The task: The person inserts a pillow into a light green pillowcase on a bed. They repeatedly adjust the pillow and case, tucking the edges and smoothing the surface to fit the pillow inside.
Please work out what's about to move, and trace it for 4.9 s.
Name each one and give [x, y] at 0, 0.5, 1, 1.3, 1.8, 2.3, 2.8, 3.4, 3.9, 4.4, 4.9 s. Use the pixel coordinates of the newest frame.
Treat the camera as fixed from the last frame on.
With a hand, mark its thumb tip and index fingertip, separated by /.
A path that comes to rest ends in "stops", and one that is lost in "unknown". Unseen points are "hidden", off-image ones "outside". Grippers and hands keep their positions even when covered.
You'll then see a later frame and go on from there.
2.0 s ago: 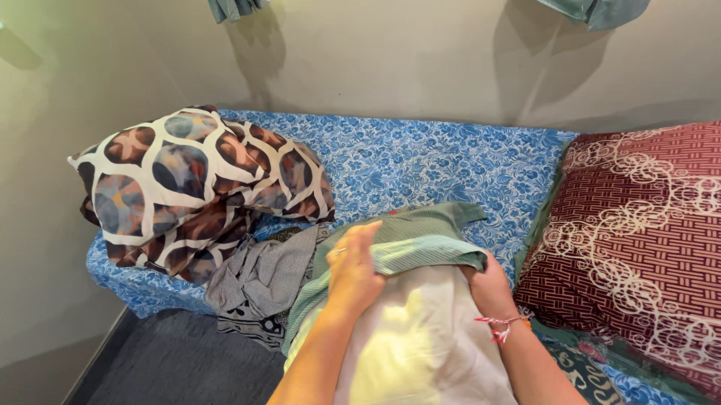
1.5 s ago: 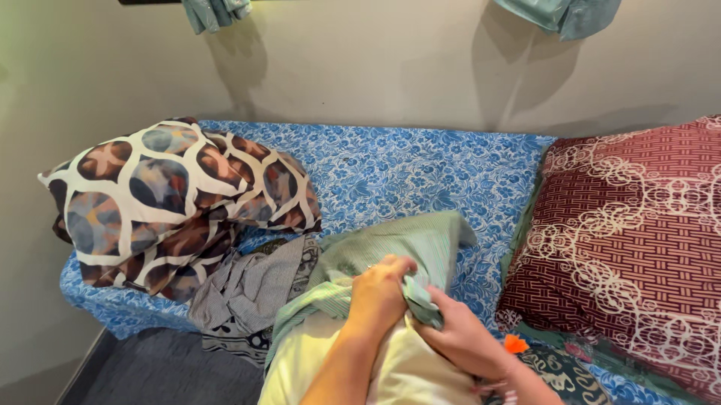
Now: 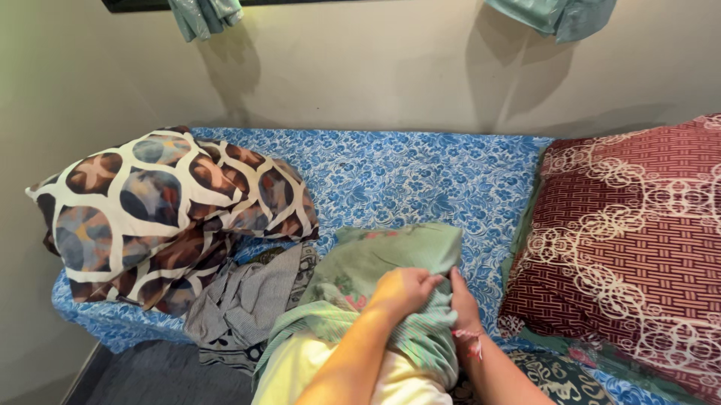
white pillow: [344, 377] [329, 373] [333, 369] [348, 374] [335, 376] [321, 373] [328, 367] [340, 377] [348, 382] stops
left hand: [440, 278]/[427, 286] [430, 272]/[417, 267] [412, 281]/[413, 276] [381, 251]/[379, 251] [412, 277]/[398, 272] [419, 276]/[415, 273] [421, 283]/[412, 270] [401, 259]/[402, 257] [367, 249]/[367, 250] [361, 249]/[365, 252] [374, 257]/[371, 259]
right hand: [454, 269]/[433, 268] [493, 218]/[494, 208] [446, 307]/[443, 298] [433, 278]/[430, 268] [452, 222]/[453, 216] [475, 237]/[448, 240] [482, 237]/[486, 226] [450, 303]/[450, 290] [407, 289]/[411, 274] [416, 299]/[422, 288] [422, 332]/[410, 328]

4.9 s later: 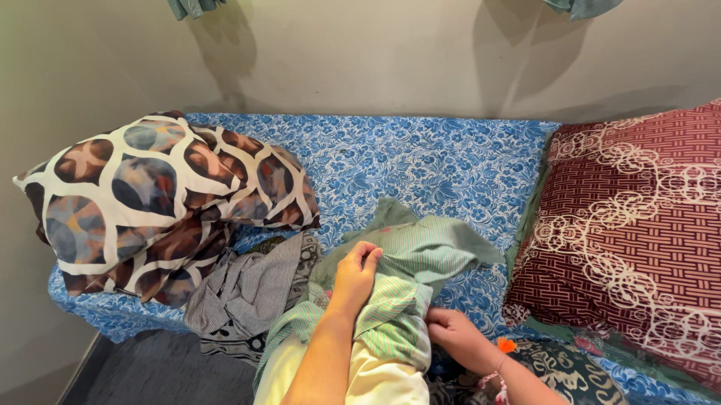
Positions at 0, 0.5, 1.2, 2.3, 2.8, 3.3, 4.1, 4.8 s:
light green floral pillowcase: [377, 281] [375, 278] [376, 284] [388, 276] [436, 258] [442, 258] [409, 219] [419, 225]
white pillow: [355, 375] [353, 378] [356, 377] [369, 373] [388, 344] [387, 348] [406, 329] [437, 338]
left hand: [378, 250]/[375, 251] [382, 255]/[376, 250] [398, 265]/[393, 274] [365, 275]/[353, 264] [322, 289]/[316, 295] [340, 300]/[327, 318] [345, 282]/[339, 274] [416, 302]/[409, 291]
right hand: [427, 327]/[415, 322] [430, 286]/[432, 280] [442, 285]/[437, 272] [457, 260]/[444, 231] [497, 260]/[505, 249] [478, 342]/[470, 336] [470, 283]/[477, 278] [426, 270]/[426, 276]

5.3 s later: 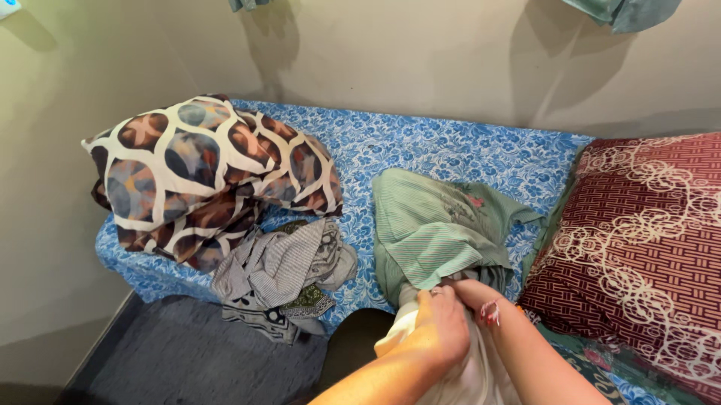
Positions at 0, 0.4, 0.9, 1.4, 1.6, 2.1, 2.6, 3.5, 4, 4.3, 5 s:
light green floral pillowcase: [442, 228] [440, 232] [430, 228] [436, 231] [435, 236] [436, 235] [448, 235] [444, 199] [509, 183] [460, 174] [476, 193]
white pillow: [456, 354] [450, 358] [443, 338] [453, 339] [455, 346] [445, 343] [451, 335] [546, 273] [494, 291] [497, 323] [531, 342]
left hand: [458, 330]/[450, 314] [475, 316]/[467, 311] [442, 319]/[404, 270] [425, 311]/[420, 302] [443, 335]/[436, 322] [455, 353]/[447, 345] [392, 279]/[377, 258] [505, 253]/[475, 239] [455, 187]/[440, 177] [486, 215]/[493, 182] [545, 280]/[554, 228]
right hand: [439, 284]/[433, 291] [433, 291]/[429, 293] [459, 288]/[460, 286] [454, 289]/[449, 277] [438, 284]/[432, 287] [418, 298]/[421, 291] [449, 283]/[452, 289] [497, 237]/[489, 249] [500, 224]/[497, 226] [452, 264]/[459, 264] [478, 282]/[486, 284]

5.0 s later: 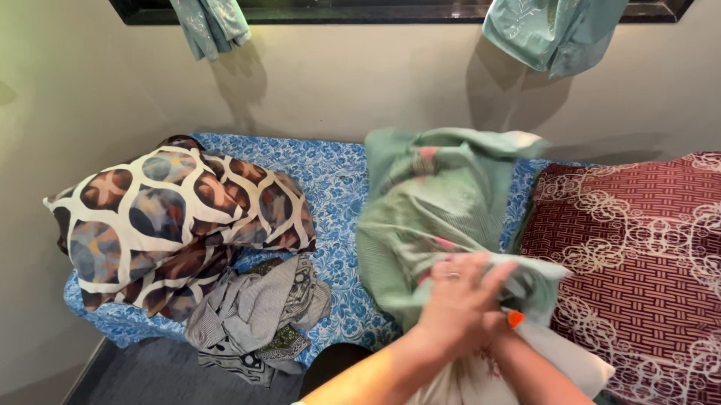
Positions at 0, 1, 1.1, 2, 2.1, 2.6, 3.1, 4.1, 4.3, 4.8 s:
light green floral pillowcase: [442, 225] [445, 248] [443, 254] [419, 259] [428, 250] [458, 259] [460, 294] [447, 267] [447, 244] [456, 258]
white pillow: [501, 366] [478, 347] [473, 348] [466, 336] [468, 336] [492, 362] hidden hidden hidden [465, 355]
left hand: [503, 315]/[507, 266] [389, 265]/[398, 262] [392, 258]/[401, 257] [420, 262]/[421, 265] [436, 273]/[442, 276] [471, 307]/[480, 310] [507, 397]/[506, 398] [605, 366]/[605, 356] [597, 357]/[593, 320] [414, 313]/[398, 291]
right hand: [450, 308]/[459, 309] [487, 301]/[480, 298] [489, 305]/[485, 306] [478, 294]/[471, 299] [477, 290]/[474, 294] [481, 276]/[475, 276] [458, 299]/[455, 298] [419, 308]/[421, 296] [423, 300]/[425, 289] [451, 275]/[453, 264]

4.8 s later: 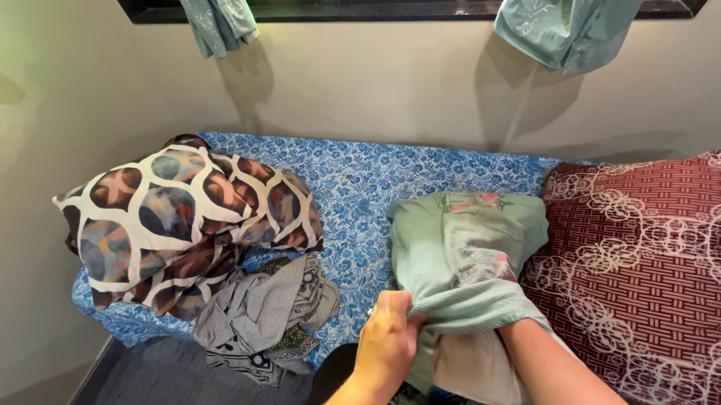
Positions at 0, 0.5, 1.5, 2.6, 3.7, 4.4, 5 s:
light green floral pillowcase: [464, 261] [443, 253] [362, 275] [396, 301] [385, 318] [382, 327] [380, 326]
white pillow: [473, 360] [467, 337] [431, 308] [451, 362] [467, 377] [467, 404] outside
left hand: [424, 317]/[408, 294] [385, 277]/[387, 279] [300, 200]/[300, 203] [312, 351]/[309, 333] [338, 311]/[355, 320] [348, 313]/[340, 298] outside
right hand: [458, 279]/[460, 267] [452, 254]/[450, 236] [460, 289]/[462, 249] [379, 379]/[378, 339] [370, 392]/[357, 368] outside [469, 343]/[471, 323]

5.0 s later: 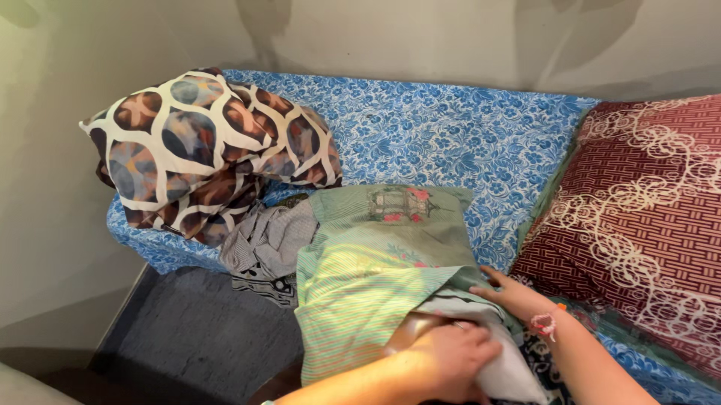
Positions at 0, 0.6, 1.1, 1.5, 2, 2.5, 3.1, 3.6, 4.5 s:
light green floral pillowcase: [389, 270] [384, 256] [387, 252] [379, 238] [363, 257] [385, 293] [382, 263] [359, 251] [382, 300]
white pillow: [473, 343] [448, 294] [416, 288] [421, 283] [411, 300] hidden hidden [406, 283] hidden
left hand: [480, 404]/[491, 347] [428, 297]/[426, 281] [411, 251]/[409, 231] [405, 237]/[415, 219] [425, 280]/[440, 262] [450, 366]/[463, 342] [356, 288]/[368, 281] [365, 277]/[383, 264] [285, 361]/[285, 332]
right hand: [476, 288]/[479, 271] [510, 233]/[495, 236] [513, 283]/[514, 262] [495, 272]/[494, 241] [436, 315]/[459, 245] [547, 256]/[525, 253] [430, 340]/[413, 282] [444, 225]/[441, 222] [429, 281]/[424, 298]

